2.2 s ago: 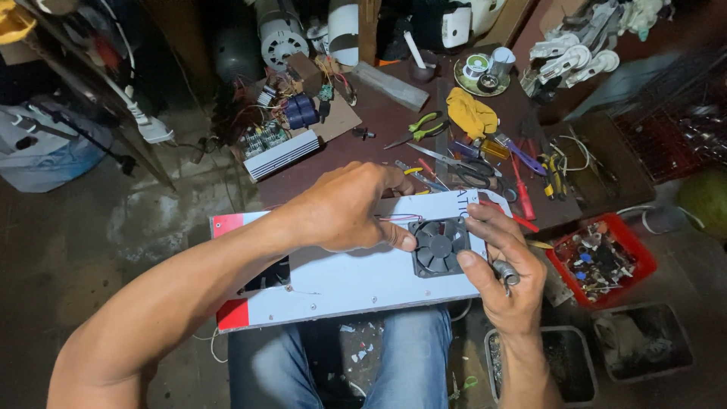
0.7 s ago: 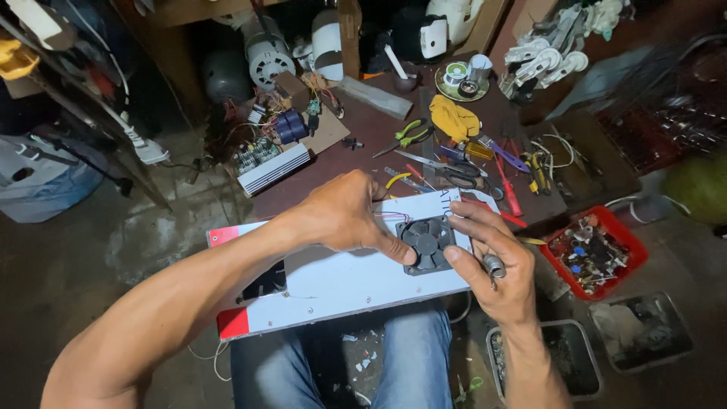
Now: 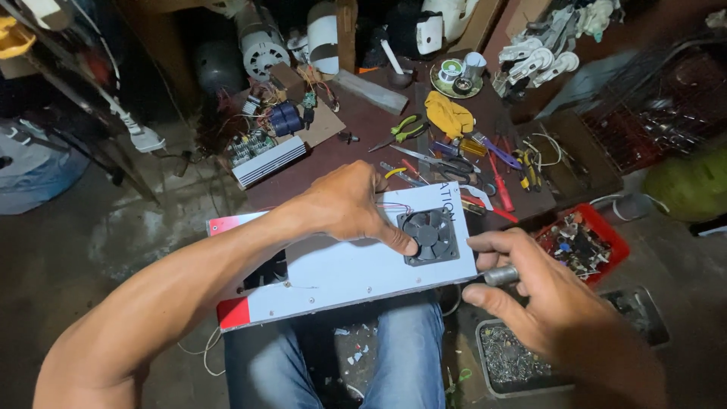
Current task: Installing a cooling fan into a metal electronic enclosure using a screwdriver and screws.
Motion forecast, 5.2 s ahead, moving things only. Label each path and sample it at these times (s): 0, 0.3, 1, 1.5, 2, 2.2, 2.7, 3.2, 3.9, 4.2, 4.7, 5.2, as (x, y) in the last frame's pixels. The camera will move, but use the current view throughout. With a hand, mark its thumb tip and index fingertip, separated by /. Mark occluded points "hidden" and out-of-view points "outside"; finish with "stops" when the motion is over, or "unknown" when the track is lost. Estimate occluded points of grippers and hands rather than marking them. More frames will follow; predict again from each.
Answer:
small black cooling fan: (428, 236) (427, 236) (423, 234) (421, 231) (419, 229) (421, 229) (422, 229) (427, 224) (427, 243) (424, 244) (419, 252) (416, 260)
metal-handled screwdriver: (498, 276) (456, 255) hidden hidden hidden hidden hidden hidden hidden hidden hidden hidden
left hand: (414, 254)/(391, 231) (414, 254)/(392, 228) (412, 253)/(375, 227) (409, 251)/(384, 227) (411, 251)/(376, 219) (408, 249)/(382, 222) (409, 250)/(369, 225) (399, 246)/(378, 216) (414, 258)/(388, 226) (415, 258)/(382, 225) (413, 258)/(367, 217) (401, 258)/(377, 226)
right hand: (474, 293)/(469, 248) (457, 275)/(450, 246) (443, 275)/(429, 269) (437, 277)/(419, 264) (442, 274)/(430, 280) (447, 275)/(425, 273) (445, 273)/(415, 269) (416, 264)/(413, 267) (428, 236)/(432, 225) (427, 229)/(435, 224) (445, 225)/(422, 228) (414, 225)/(409, 230)

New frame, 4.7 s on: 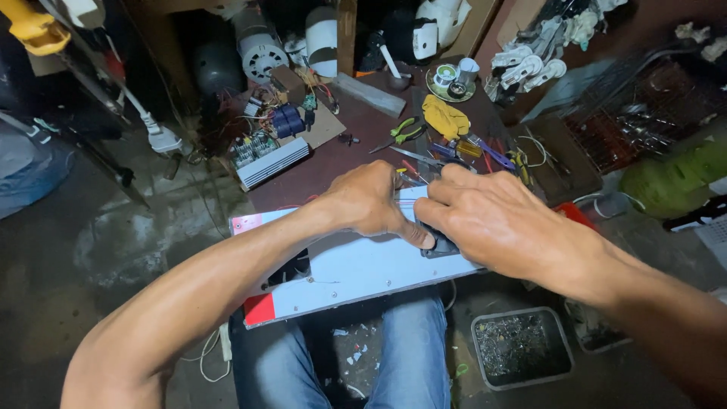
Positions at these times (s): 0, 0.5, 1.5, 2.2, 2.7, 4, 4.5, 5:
white enclosure box with red and blue patches: (356, 257) (355, 259) (358, 259) (360, 257) (363, 251) (382, 253) stops
small black cooling fan: (438, 241) (435, 250) (438, 253) (450, 239) (459, 228) (416, 175) (394, 188) (387, 188)
left hand: (433, 247)/(387, 209) (420, 248)/(394, 218) (409, 226)/(392, 220) (411, 233)/(396, 218) (435, 242)/(403, 220) (405, 243)/(377, 177) (412, 243)/(365, 249) (411, 265)/(365, 255)
right hand: (461, 216)/(439, 219) (434, 215)/(427, 221) (426, 215)/(420, 225) (423, 208)/(419, 211) (484, 217)/(491, 213) (414, 188)/(407, 158) (394, 194)/(382, 176) (391, 194)/(374, 172)

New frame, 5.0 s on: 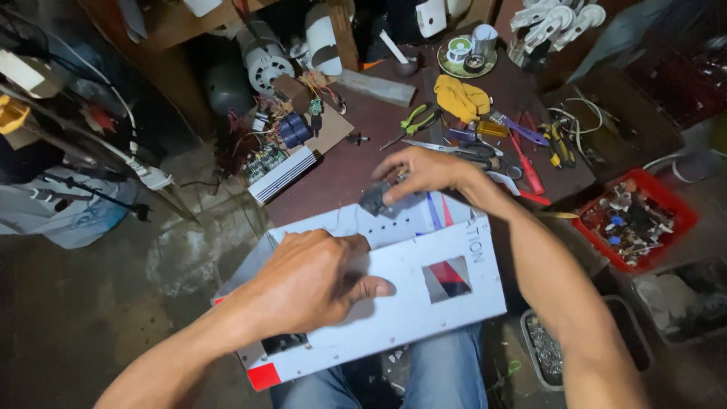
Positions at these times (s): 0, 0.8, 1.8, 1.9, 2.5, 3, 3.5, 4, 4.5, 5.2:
white enclosure box with red and blue patches: (363, 284) (360, 272) (375, 297) (378, 303) (367, 310) (364, 305) (364, 308) (362, 298) stops
small black cooling fan: (378, 199) (367, 195) (379, 259) stops
metal-handled screwdriver: hidden hidden hidden (491, 352) (486, 359) (483, 350) (468, 334) hidden hidden hidden
left hand: (392, 290)/(345, 281) (376, 261)/(340, 260) (400, 365)/(383, 354) (400, 369)/(380, 360) (452, 350)/(455, 330) (451, 352)/(456, 327) (460, 354)/(463, 320) (458, 349)/(462, 317) (461, 353)/(464, 332) (462, 353)/(462, 336)
right hand: (389, 202)/(374, 178) (368, 174)/(367, 156) (498, 354)/(491, 340) (489, 364)/(484, 354) (479, 349)/(475, 339) (480, 342)/(476, 331) (478, 349)/(476, 334) (477, 321)/(464, 331) (480, 336)/(482, 338) (481, 320)/(477, 332)

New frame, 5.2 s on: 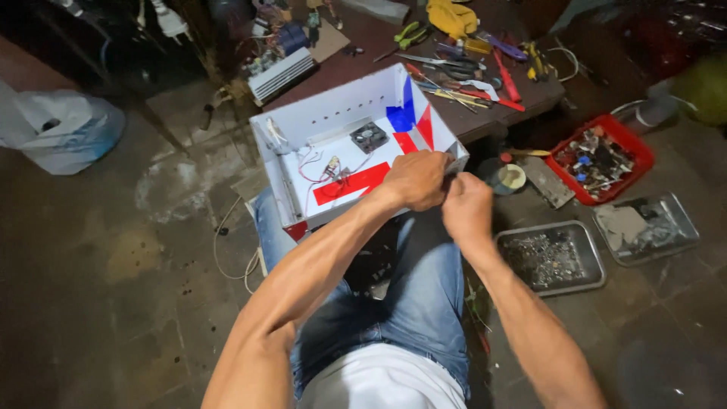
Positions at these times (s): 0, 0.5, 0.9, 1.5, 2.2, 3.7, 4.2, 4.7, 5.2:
metal-handled screwdriver: hidden (446, 189) (448, 186) (451, 182) (451, 180) (442, 181) (460, 204) (444, 196) (444, 196)
right hand: (458, 180)/(453, 193) (454, 177)/(455, 192) (455, 190)/(455, 191) (451, 174)/(466, 191) (452, 171)/(468, 188) (448, 181)/(460, 197) (463, 210)/(454, 214) (447, 199)/(443, 200) (444, 196)/(441, 195)

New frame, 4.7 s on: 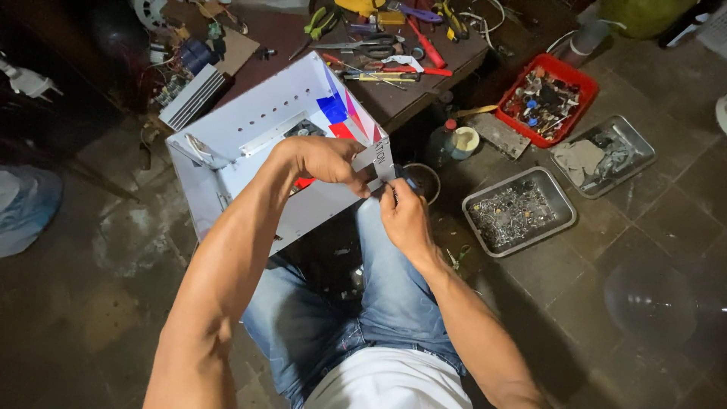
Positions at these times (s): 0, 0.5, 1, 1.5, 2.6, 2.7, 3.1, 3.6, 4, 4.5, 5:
metal-handled screwdriver: (386, 185) (384, 186) hidden hidden hidden hidden hidden (380, 175) (382, 172) (386, 168) (377, 180)
left hand: (368, 187)/(370, 173) (368, 196)/(372, 184) (391, 134)/(382, 169) (392, 148)/(376, 172) (389, 148)/(379, 169) (393, 147)/(381, 168) (391, 143)/(381, 168) (394, 144)/(384, 170) (392, 142)/(382, 168) (384, 162)/(377, 171) (384, 163)/(377, 171)
right hand: (389, 188)/(386, 189) (384, 186)/(382, 185) (381, 184)/(387, 184) (387, 176)/(385, 184) (377, 184)/(384, 186) (383, 174)/(386, 185) (384, 174)/(384, 187) (382, 173)/(379, 178) (377, 180)/(385, 184) (385, 177)/(386, 179) (380, 200)/(386, 201)

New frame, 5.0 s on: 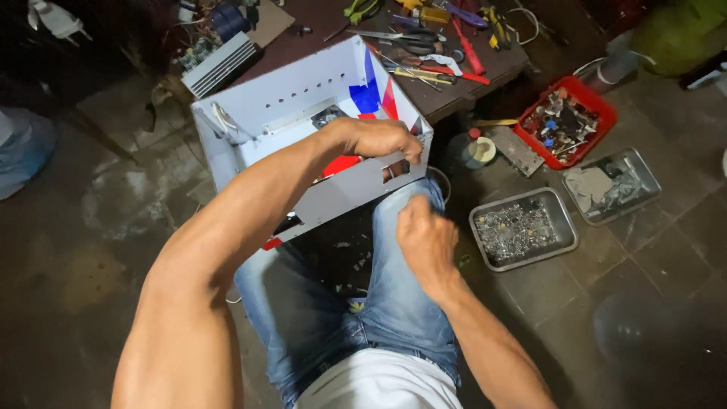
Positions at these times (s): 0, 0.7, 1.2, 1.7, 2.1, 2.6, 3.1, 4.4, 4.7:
metal-handled screwdriver: (405, 180) (390, 197) (388, 189) (387, 179) (388, 179) (384, 178) (388, 187) (382, 177) (382, 184)
left hand: (419, 164)/(410, 171) (363, 188)/(360, 190) (366, 180)/(363, 181) (367, 180)/(363, 177) (379, 174)/(367, 175) (380, 174)/(366, 179) (381, 171)/(368, 178) (377, 174)/(361, 176) (377, 173)/(363, 173)
right hand: (408, 200)/(412, 203) (389, 198)/(383, 199) (388, 194)/(382, 193) (388, 196)/(390, 200) (388, 190)/(391, 201) (384, 190)/(388, 200) (384, 184)/(379, 191) (383, 190)/(387, 194) (386, 183)/(380, 196)

